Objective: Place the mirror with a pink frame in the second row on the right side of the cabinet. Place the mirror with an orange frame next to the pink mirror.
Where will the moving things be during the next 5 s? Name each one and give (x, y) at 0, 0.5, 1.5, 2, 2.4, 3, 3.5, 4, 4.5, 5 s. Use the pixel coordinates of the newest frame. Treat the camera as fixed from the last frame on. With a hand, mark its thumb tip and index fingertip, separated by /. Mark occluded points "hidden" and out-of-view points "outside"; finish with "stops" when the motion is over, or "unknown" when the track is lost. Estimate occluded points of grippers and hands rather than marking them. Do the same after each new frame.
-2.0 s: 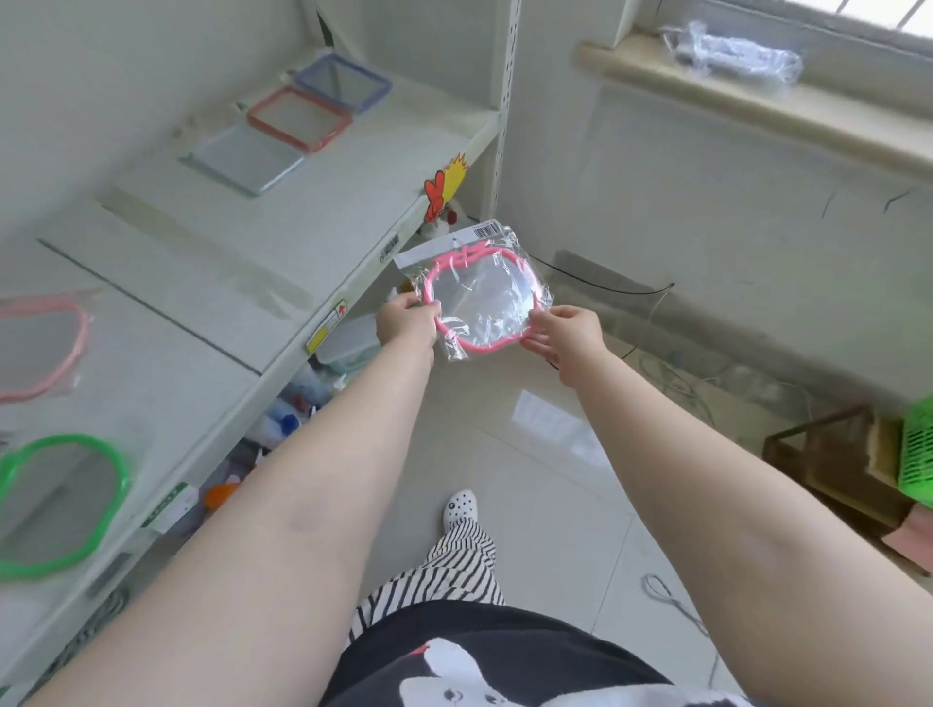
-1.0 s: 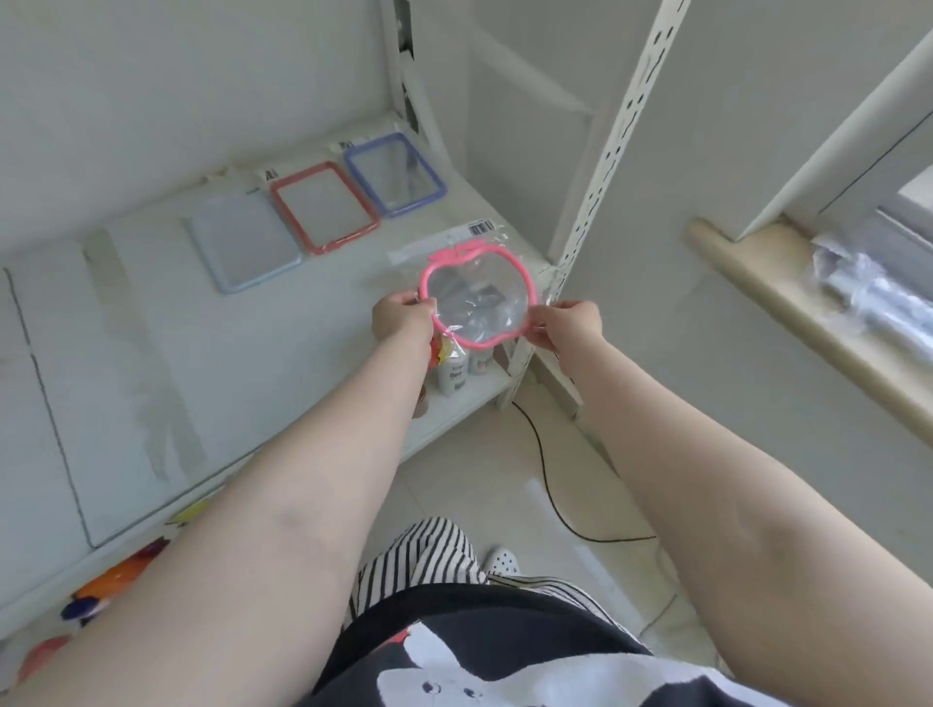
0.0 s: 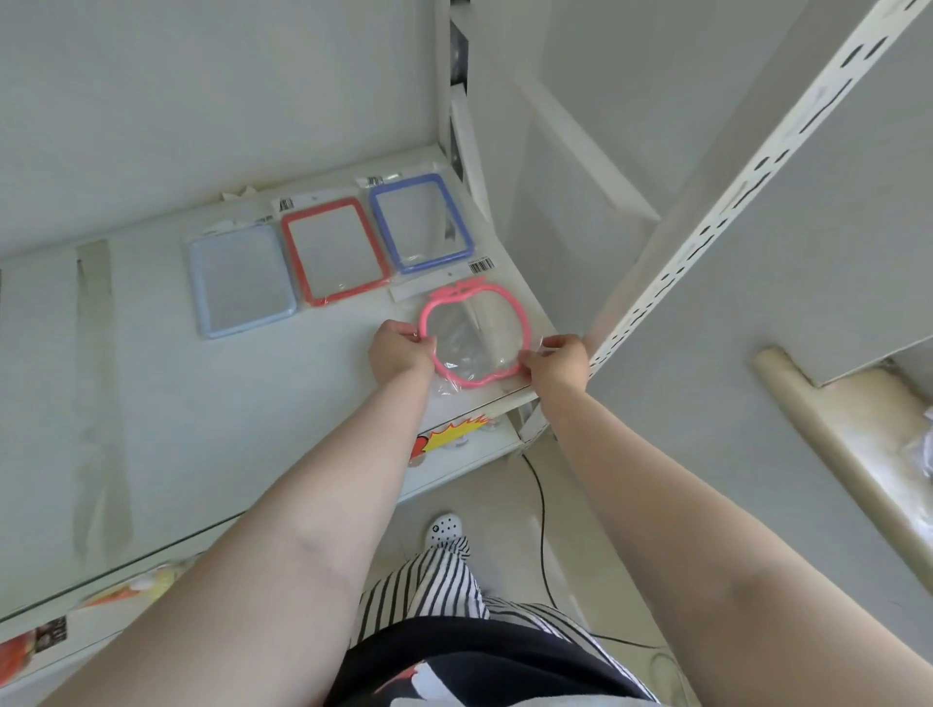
left hand: (430, 339)/(416, 330) (430, 334)/(412, 330) (266, 519)/(256, 474) outside outside outside outside outside outside outside
right hand: (520, 353)/(541, 344) (518, 351)/(540, 345) (336, 493)/(326, 445) outside/(7, 690) outside outside outside outside outside outside

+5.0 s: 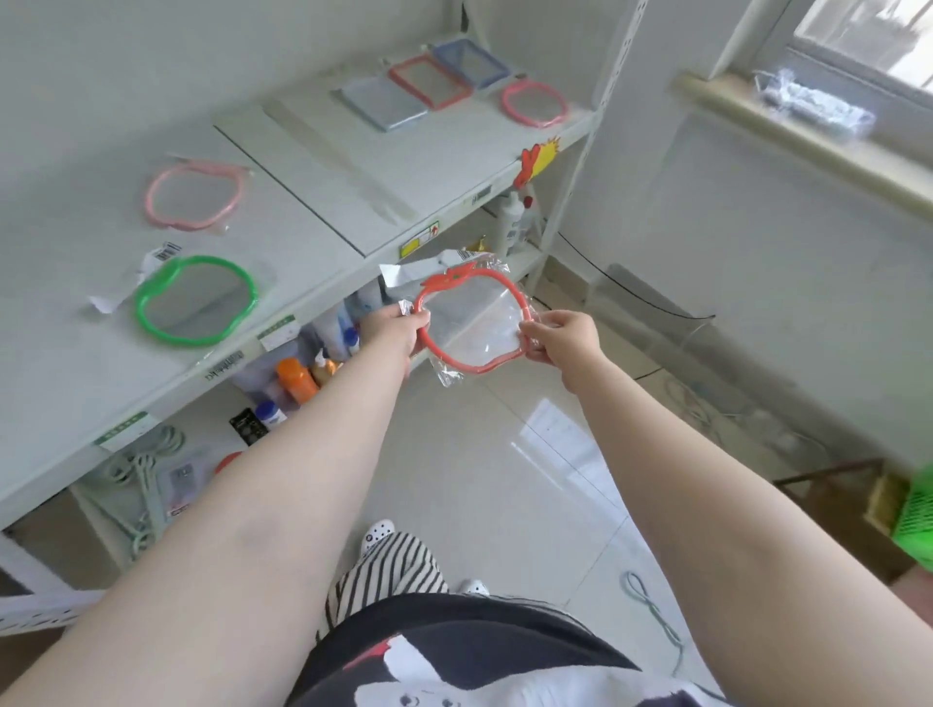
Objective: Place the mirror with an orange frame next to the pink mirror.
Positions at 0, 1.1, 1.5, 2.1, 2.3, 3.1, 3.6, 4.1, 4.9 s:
orange apple-shaped mirror: (472, 318) (513, 176) (522, 138) (489, 120) (489, 126) stops
left hand: (429, 318)/(422, 315) (478, 172)/(479, 170) (490, 134)/(483, 134) (464, 127)/(457, 122) (464, 131)/(457, 129) (519, 131)/(484, 104) (519, 131)/(484, 104) (521, 128)/(486, 106) (466, 152)/(462, 147)
right hand: (522, 329)/(527, 325) (550, 193)/(555, 183) (559, 144)/(561, 135) (528, 116)/(528, 109) (528, 121)/(531, 111) (538, 116)/(536, 105) (542, 119)/(541, 103) (544, 114)/(544, 103) (495, 133)/(486, 129)

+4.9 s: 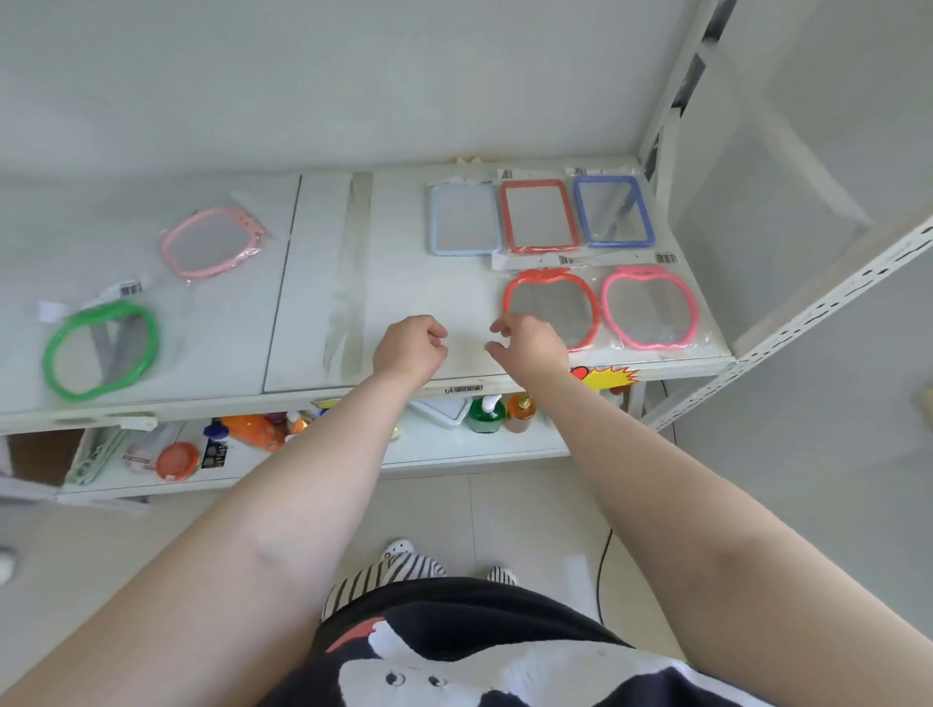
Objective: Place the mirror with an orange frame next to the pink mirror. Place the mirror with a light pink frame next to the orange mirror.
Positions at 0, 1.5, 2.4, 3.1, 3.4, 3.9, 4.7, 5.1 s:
light pink apple-shaped mirror: (211, 242) (211, 242) (222, 246) (248, 249) (262, 309) (294, 455) (392, 360) (436, 335)
left hand: (435, 347)/(445, 335) (54, 332)/(78, 320) (153, 261)/(155, 251) (168, 257)/(159, 246) (194, 283)/(175, 283) (230, 404)/(246, 395) (359, 301)/(352, 301) (412, 281)/(392, 285)
right hand: (492, 342)/(495, 328) (151, 334)/(165, 321) (200, 275)/(200, 286) (211, 275)/(252, 270) (229, 362)/(267, 335) (265, 529)/(320, 495) (410, 399)/(412, 394) (467, 360)/(469, 360)

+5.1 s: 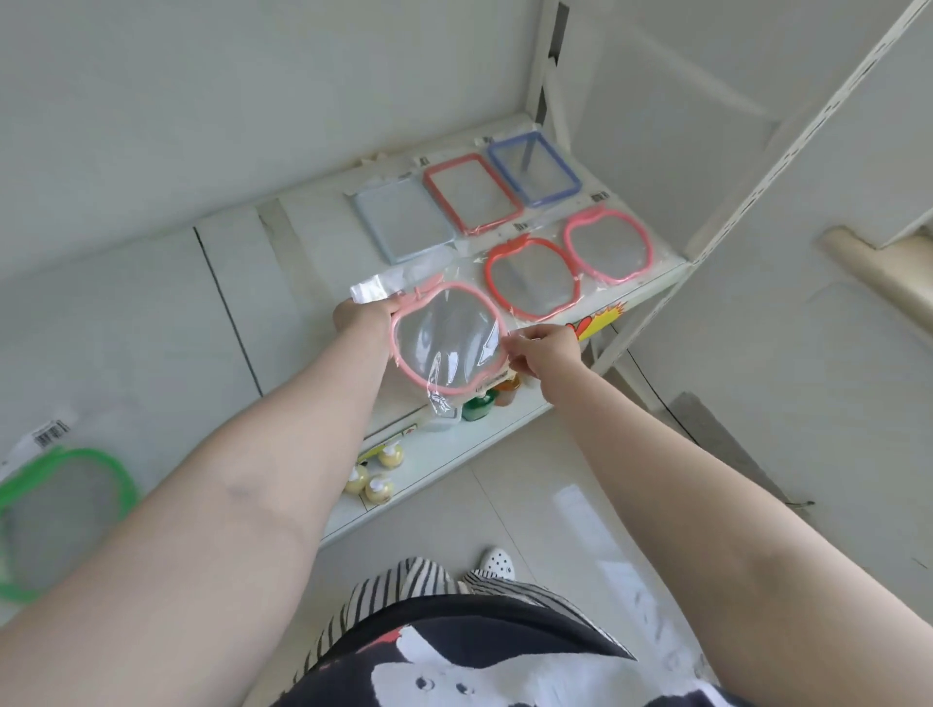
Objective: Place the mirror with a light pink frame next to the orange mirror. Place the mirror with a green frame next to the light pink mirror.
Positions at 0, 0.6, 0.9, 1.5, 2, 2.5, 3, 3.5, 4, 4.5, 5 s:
light pink apple-shaped mirror: (449, 338) (448, 322) stops
green apple-shaped mirror: (55, 522) (55, 522) (55, 522) (55, 522) (55, 522) (55, 522) (55, 522) (55, 522) (55, 522) (54, 527) (13, 548)
left hand: (417, 293)/(384, 306) (427, 284)/(401, 294) (422, 279)/(393, 289) (487, 316)/(430, 273) (486, 325)/(441, 283) (480, 322)/(444, 288) (367, 357)/(357, 338) (172, 496)/(168, 463) outside outside outside
right hand: (505, 348)/(510, 347) (501, 329)/(512, 330) (503, 329)/(515, 322) (502, 323)/(524, 322) (503, 325)/(522, 327) (511, 327)/(526, 332) (429, 346)/(432, 333) (245, 448)/(256, 428) (66, 553)/(103, 513) (80, 525)/(135, 489) (20, 601)/(52, 572)

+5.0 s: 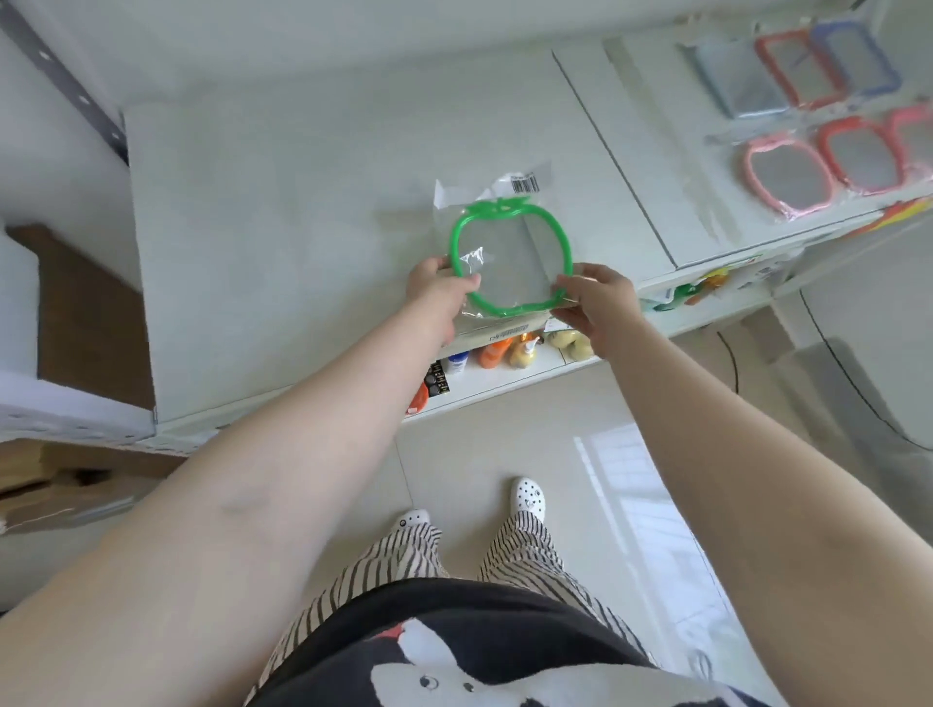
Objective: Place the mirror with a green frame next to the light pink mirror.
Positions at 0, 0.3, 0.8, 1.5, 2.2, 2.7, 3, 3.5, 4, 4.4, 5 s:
green apple-shaped mirror: (510, 258) (607, 311) (755, 397) (829, 339) (745, 208) (709, 191) (714, 196) (715, 197) (709, 197) stops
left hand: (481, 283)/(462, 267) (568, 320)/(558, 305) (708, 366)/(712, 367) (798, 298)/(801, 294) (710, 176)/(711, 169) (673, 160)/(662, 155) (668, 173)/(663, 168) (749, 178)/(715, 136) (756, 206)/(722, 159) (774, 160)/(747, 125) (800, 94)/(779, 73)
right hand: (557, 286)/(563, 276) (653, 357)/(667, 341) (813, 448)/(812, 443) (887, 379)/(873, 376) (794, 226)/(801, 230) (761, 208)/(777, 206) (769, 215)/(802, 204) (815, 186)/(808, 181) (791, 200)/(797, 187) (825, 169)/(832, 150) (858, 102)/(853, 77)

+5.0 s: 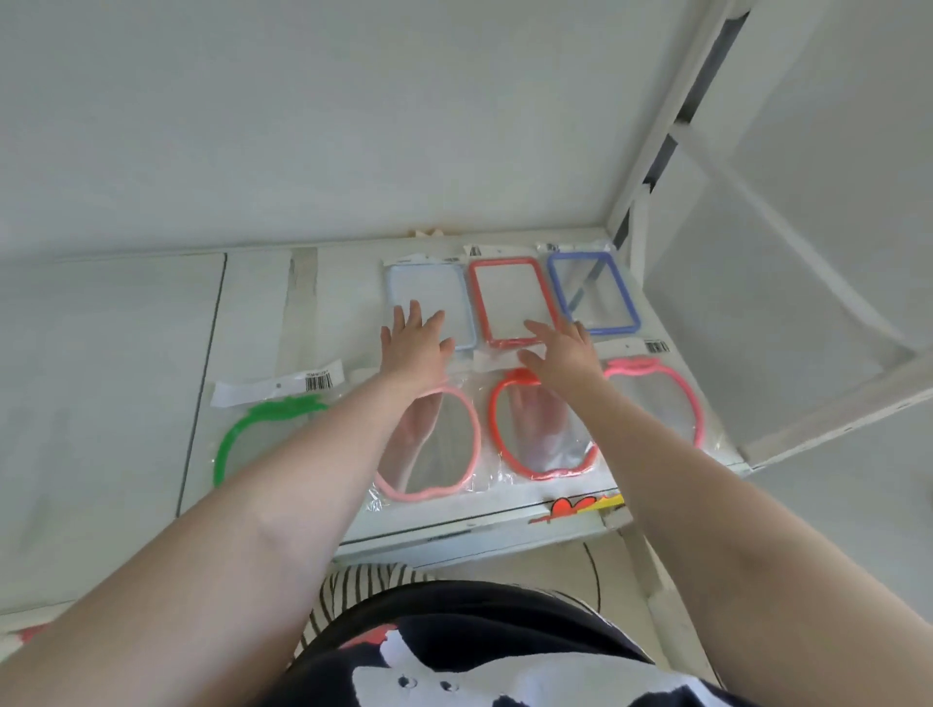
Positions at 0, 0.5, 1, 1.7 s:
left hand: (445, 336)/(436, 307) (449, 339)/(448, 329) (449, 340)/(450, 331) (453, 336)/(452, 343)
right hand: (523, 350)/(531, 319) (506, 334)/(505, 316) (539, 325)/(547, 310) (544, 324)/(546, 307)

